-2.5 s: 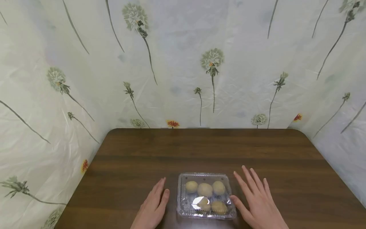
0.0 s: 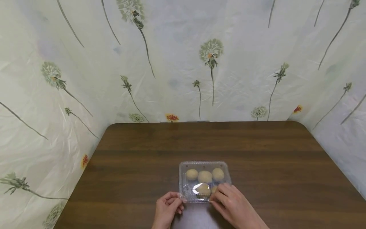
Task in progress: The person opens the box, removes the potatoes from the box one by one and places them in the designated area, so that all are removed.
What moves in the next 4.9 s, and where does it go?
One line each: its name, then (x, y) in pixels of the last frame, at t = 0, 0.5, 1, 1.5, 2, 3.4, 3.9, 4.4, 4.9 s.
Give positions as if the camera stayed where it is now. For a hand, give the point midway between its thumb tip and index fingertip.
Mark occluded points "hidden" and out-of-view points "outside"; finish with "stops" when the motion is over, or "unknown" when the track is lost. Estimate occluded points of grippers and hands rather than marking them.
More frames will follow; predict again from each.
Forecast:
clear plastic clamshell box: (205, 182) (205, 180) (205, 180) (205, 180) (206, 180) (206, 173) stops
right hand: (216, 198) (216, 196) (216, 195) (217, 195) (221, 181) (239, 191) (228, 188) (223, 188) (224, 190)

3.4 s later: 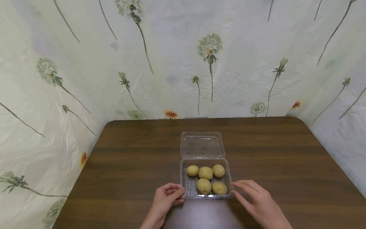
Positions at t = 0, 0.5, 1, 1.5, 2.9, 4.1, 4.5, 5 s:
small yellow potato: (220, 188) (220, 188) (219, 187) (218, 187) (217, 183) (216, 182) (216, 179) (220, 178)
right hand: (237, 186) (227, 184) (222, 184) (223, 186) (218, 182) (215, 181) (217, 176) (223, 174)

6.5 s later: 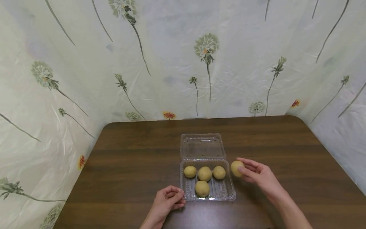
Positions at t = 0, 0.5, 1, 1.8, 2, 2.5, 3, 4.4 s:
small yellow potato: (238, 169) (243, 165) (243, 163) (242, 163) (242, 163) (244, 162) stops
right hand: (243, 161) (247, 158) (248, 157) (246, 156) (247, 156) (251, 155) (251, 156) (256, 155)

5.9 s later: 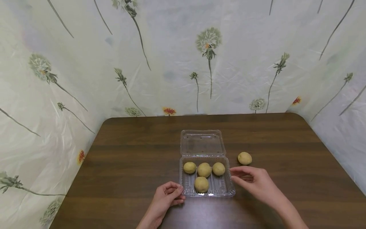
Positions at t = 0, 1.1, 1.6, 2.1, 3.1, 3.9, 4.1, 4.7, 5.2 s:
round yellow potato: (201, 184) (201, 184) (201, 184) (201, 184) (197, 186) (198, 182) (199, 180) (207, 176) (212, 175)
right hand: (236, 172) (218, 176) (212, 178) (208, 177) (201, 182) (202, 179) (204, 177) (213, 172) (218, 171)

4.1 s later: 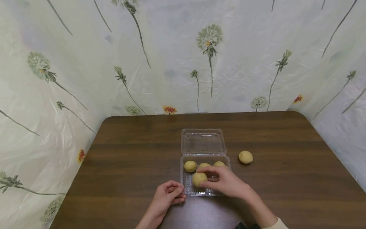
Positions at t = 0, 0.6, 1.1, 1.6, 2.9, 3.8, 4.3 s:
round yellow potato: (200, 179) (208, 175) (213, 174) (218, 174) (228, 176) (233, 174) (239, 172)
right hand: (205, 176) (214, 171) (219, 170) (224, 170) (234, 172) (240, 170) (246, 168)

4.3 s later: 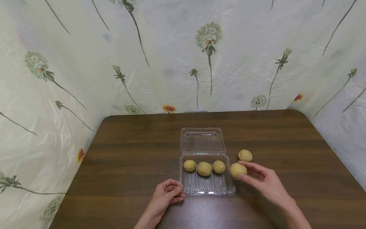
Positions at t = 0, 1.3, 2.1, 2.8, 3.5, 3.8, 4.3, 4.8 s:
round yellow potato: (238, 171) (249, 170) (252, 172) (257, 169) (260, 165) (261, 164) (261, 162) (262, 160)
right hand: (245, 167) (256, 165) (258, 167) (263, 164) (266, 160) (267, 158) (267, 157) (267, 155)

